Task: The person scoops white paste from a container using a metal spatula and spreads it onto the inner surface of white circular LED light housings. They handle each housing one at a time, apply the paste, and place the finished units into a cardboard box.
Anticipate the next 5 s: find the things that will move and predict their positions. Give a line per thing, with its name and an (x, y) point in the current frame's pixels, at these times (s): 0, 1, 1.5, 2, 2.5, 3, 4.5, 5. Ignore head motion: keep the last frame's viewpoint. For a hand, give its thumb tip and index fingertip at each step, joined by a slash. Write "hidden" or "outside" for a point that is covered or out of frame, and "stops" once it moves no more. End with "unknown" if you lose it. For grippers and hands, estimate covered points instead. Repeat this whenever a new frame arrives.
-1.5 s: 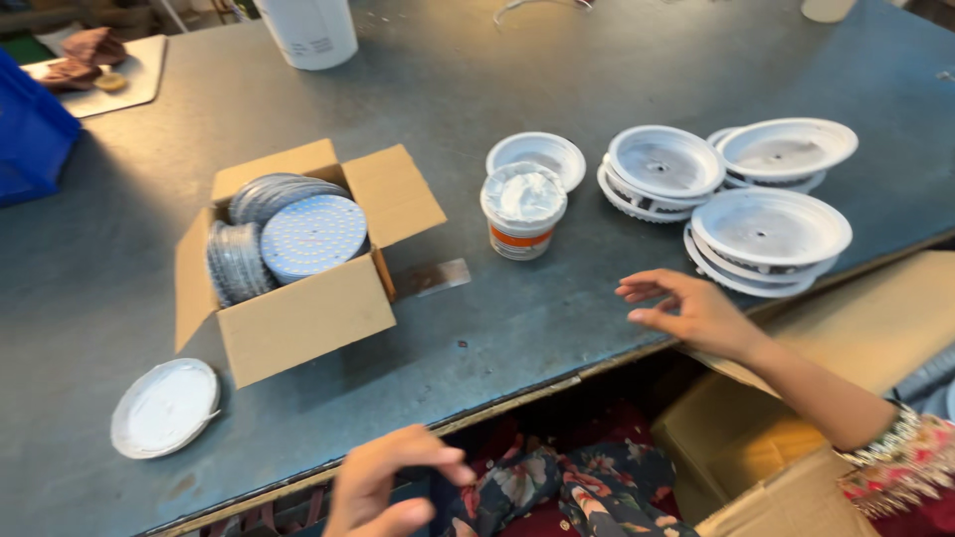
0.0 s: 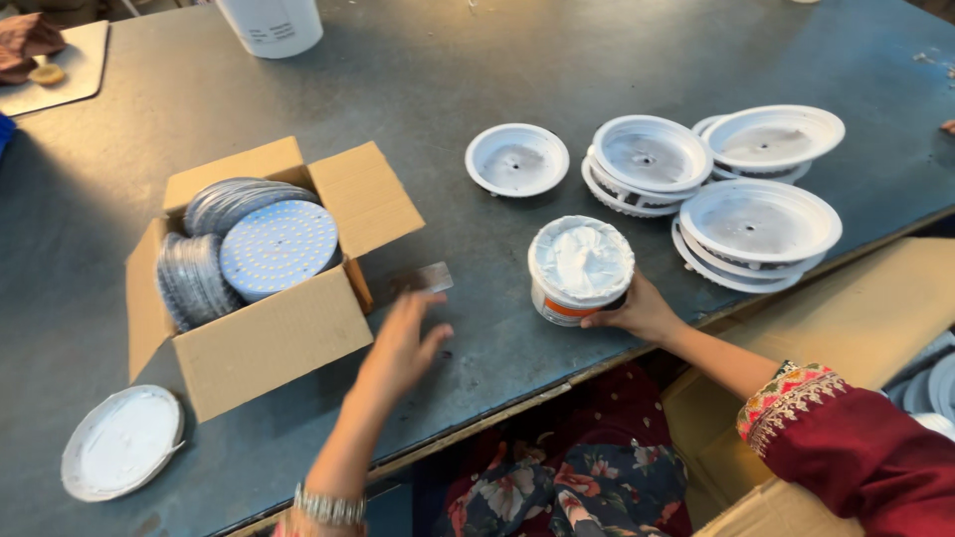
white paste tub with orange label: (579, 273) (591, 255) stops
flat rectangular metal scraper: (421, 280) (662, 358) (645, 324) (639, 325) (595, 323) (502, 359) (574, 355) (560, 329)
round white tub lid: (122, 442) (122, 442) (122, 442) (122, 442) (122, 442) (122, 442) (41, 473) hidden
left hand: (452, 331)/(441, 298) (592, 359)/(594, 357) (567, 306)/(571, 307) (603, 352)/(597, 357) (577, 336)/(572, 342) (526, 366)/(517, 341) (134, 458)/(121, 406) (382, 397)/(362, 366)
right hand: (584, 325)/(598, 256) (665, 362)/(653, 368) (642, 363)/(636, 364) (672, 350)/(635, 336) (667, 348)/(662, 336) (590, 358)/(579, 343) (613, 342)/(607, 333) (591, 349)/(590, 347)

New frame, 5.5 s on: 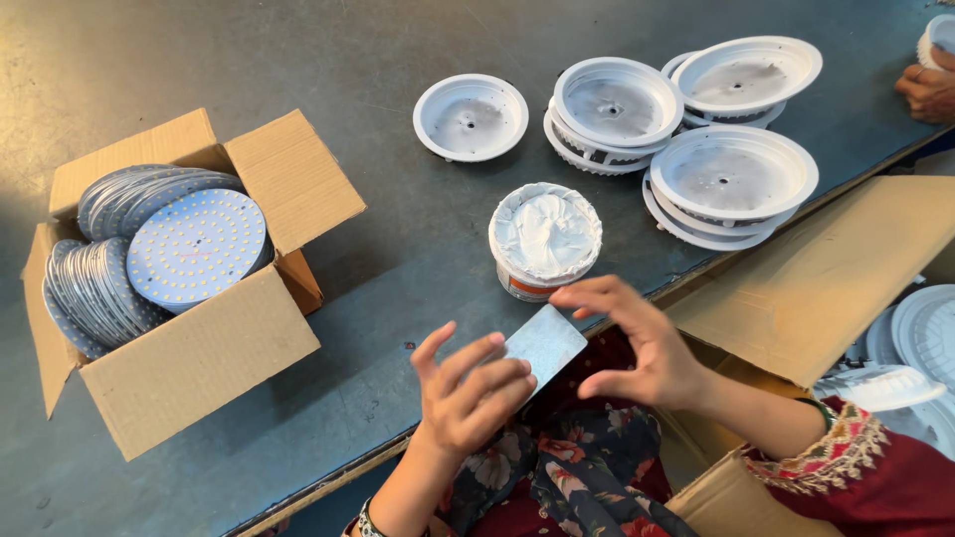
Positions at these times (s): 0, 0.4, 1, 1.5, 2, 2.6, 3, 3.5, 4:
flat rectangular metal scraper: (540, 348) (531, 353) (552, 379) (542, 360) (556, 352) (587, 337) (590, 311) (667, 227) (705, 186)
left hand: (530, 374)/(525, 375) (519, 381)/(517, 398) (536, 396)/(525, 402) (533, 362)/(519, 362) (547, 356)/(533, 351) (571, 350)/(550, 345) (585, 314)/(557, 310) (469, 178)/(474, 177) (466, 94)/(502, 88)
right hand: (589, 373)/(573, 310) (619, 323)/(615, 358) (570, 364)/(566, 353) (569, 363)/(564, 365) (583, 351)/(582, 354) (604, 338)/(602, 332) (603, 317)/(614, 315) (689, 232)/(687, 217) (727, 186)/(723, 177)

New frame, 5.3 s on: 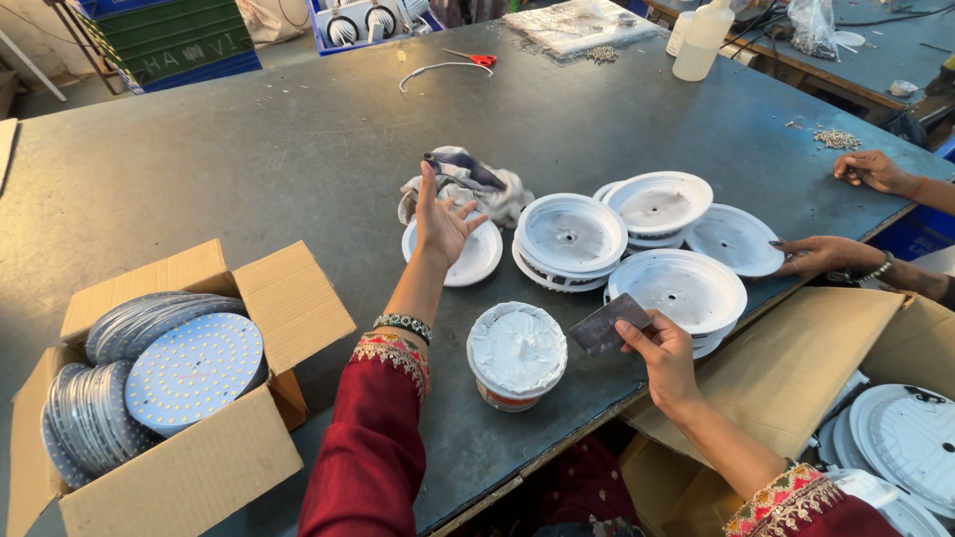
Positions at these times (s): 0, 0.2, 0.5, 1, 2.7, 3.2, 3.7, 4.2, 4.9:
flat rectangular metal scraper: (610, 324) (613, 326) (615, 326) (612, 322) (636, 328) (550, 395) (384, 402) (376, 404) (365, 408)
off-white cloth rag: (470, 188) (470, 188) (475, 189) (402, 126) hidden (345, 391) (405, 436) (378, 432) (367, 466)
left hand: (424, 168)/(427, 172) (471, 170)/(426, 141) (478, 210)/(481, 162) (354, 122)/(339, 116) unknown
right hand: (623, 325)/(621, 321) (626, 327)/(625, 323) (628, 328)/(629, 327) (623, 325)/(625, 324) (648, 330)/(653, 324) (563, 395)/(580, 384) (376, 397)/(386, 398) (400, 399)/(415, 404) (353, 423)/(352, 424)

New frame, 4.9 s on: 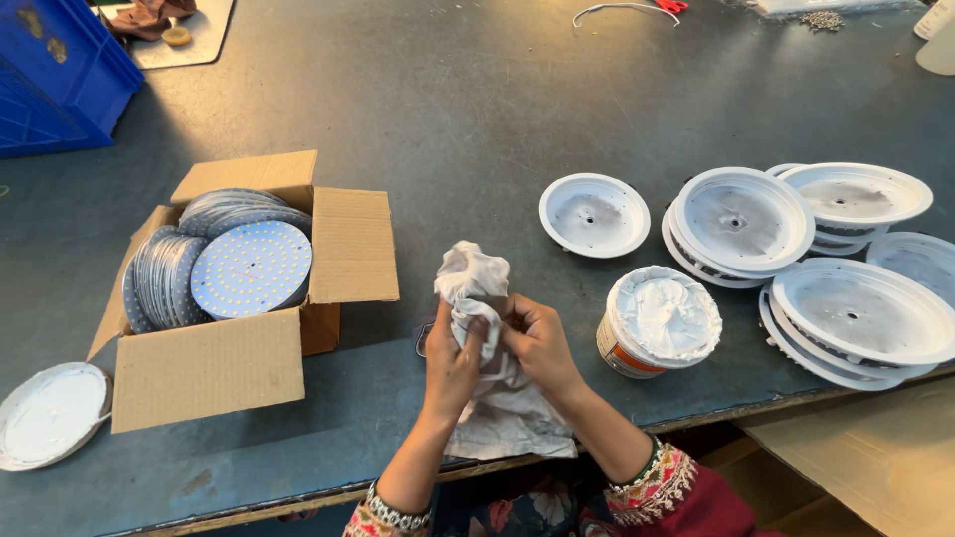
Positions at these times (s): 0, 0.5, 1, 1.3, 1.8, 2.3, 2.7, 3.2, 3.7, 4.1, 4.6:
flat rectangular metal scraper: (497, 310) (494, 318) (495, 309) (509, 310) (499, 312) (493, 340) (501, 361) (503, 328) (517, 321) (498, 308) (521, 305)
off-white cloth rag: (489, 358) (488, 353) (485, 367) (459, 350) (473, 364) (455, 356) (468, 365) (445, 369) (441, 351) (450, 340) (452, 347)
left hand: (483, 308)/(474, 282) (437, 279)/(452, 282) (491, 327)/(485, 314) (417, 304)/(427, 303) (460, 316)/(459, 306) (414, 292)/(418, 289) (484, 330)/(477, 311) (442, 318)/(446, 311) (431, 292)/(435, 283) (488, 345)/(477, 326) (464, 354)/(449, 319)
right hand: (485, 319)/(482, 320) (503, 309)/(508, 322) (499, 307)/(500, 315) (520, 299)/(521, 304) (498, 320)/(494, 319) (501, 328)/(504, 321) (499, 332)/(497, 332) (509, 325)/(508, 329) (525, 316)/(525, 323) (505, 318)/(507, 331) (517, 319)/(513, 317)

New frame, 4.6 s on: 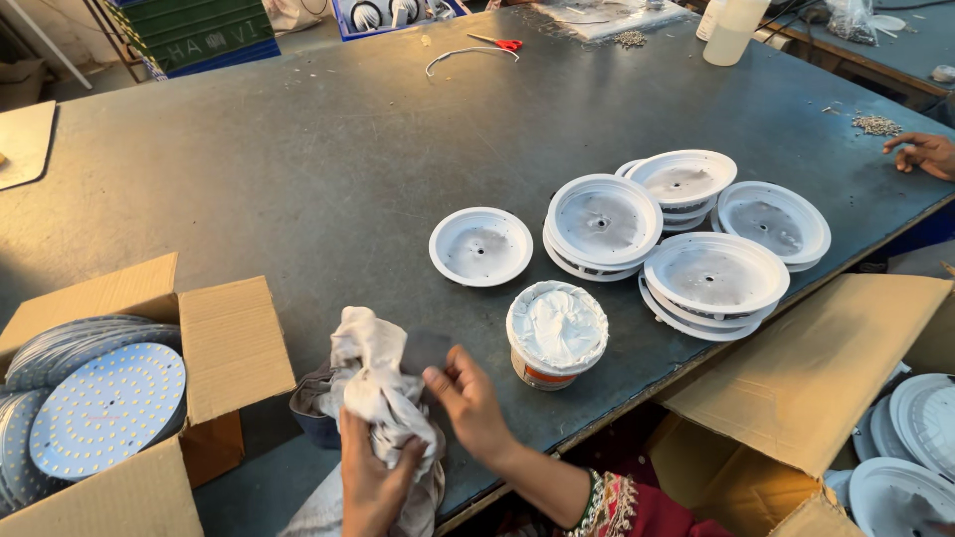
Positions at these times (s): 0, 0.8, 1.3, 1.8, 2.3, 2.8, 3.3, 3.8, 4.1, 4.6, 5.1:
flat rectangular metal scraper: (425, 355) (424, 380) hidden hidden hidden (385, 517) (416, 485) (410, 378) (425, 339) (605, 360) (682, 391)
off-white cloth rag: (373, 418) (395, 343) (418, 335) (424, 349) (415, 352) (349, 419) (354, 439) (259, 458) (260, 440) (355, 400) (355, 400)
curved white wire handle: (469, 51) (469, 51) (469, 51) (469, 51) (469, 51) (469, 51) (469, 51) (469, 51) (469, 51) (284, 305) (349, 133)
left hand: (387, 421)/(363, 391) (460, 359)/(445, 331) (462, 336)/(449, 310) (464, 332)/(454, 307) (458, 325)/(450, 301) (366, 403)/(365, 392) (340, 369)/(351, 377) (323, 432)/(304, 409) (326, 460)/(318, 419) (339, 333)/(331, 330) (355, 178)/(351, 177)
right hand: (425, 371)/(421, 369) (424, 401)/(424, 395) unknown

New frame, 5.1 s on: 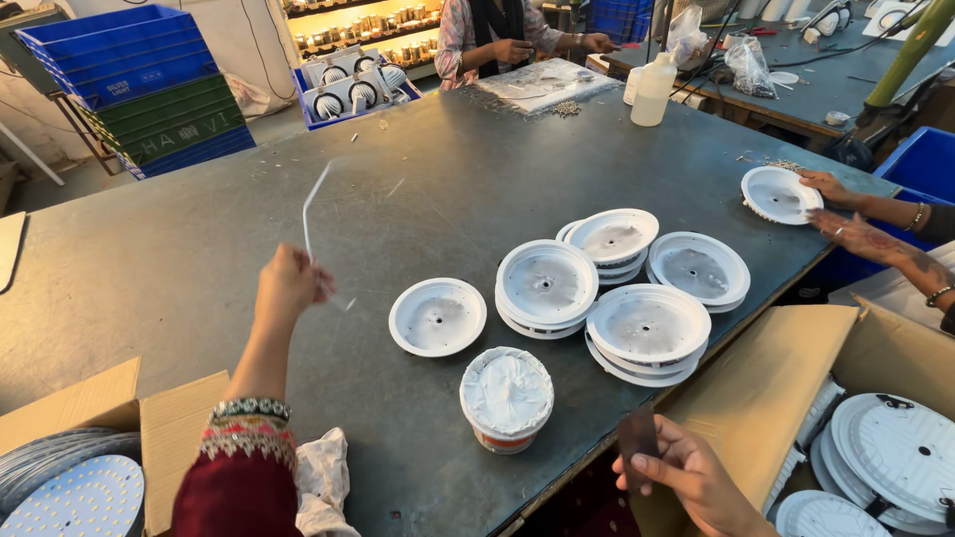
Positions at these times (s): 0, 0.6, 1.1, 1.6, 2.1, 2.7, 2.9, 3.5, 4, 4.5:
flat rectangular metal scraper: (639, 447) (670, 431) (684, 449) (686, 407) (681, 413) (691, 415) (683, 409) (658, 398) (668, 441) (655, 425)
off-white cloth rag: (321, 485) (321, 485) (321, 485) (321, 485) (321, 485) (321, 485) outside (283, 525) stops
curved white wire handle: (306, 224) (364, 184) (384, 178) (511, 171) hidden hidden hidden hidden hidden hidden
left hand: (314, 265)/(309, 265) (378, 210)/(375, 203) (373, 261)/(376, 253) (493, 109)/(455, 107) (354, 103)/(297, 86) outside/(400, 489) outside/(333, 527) (438, 439)/(426, 410) (424, 430)/(420, 416) (437, 378)/(428, 351)
right hand: (640, 456)/(627, 437) (667, 440)/(658, 423) (680, 454)/(673, 434) (670, 415)/(667, 387) (681, 424)/(673, 406) (693, 426)/(684, 408) (690, 418)/(685, 396) (673, 409)/(669, 391) (698, 467)/(693, 465) (681, 448)/(687, 447)

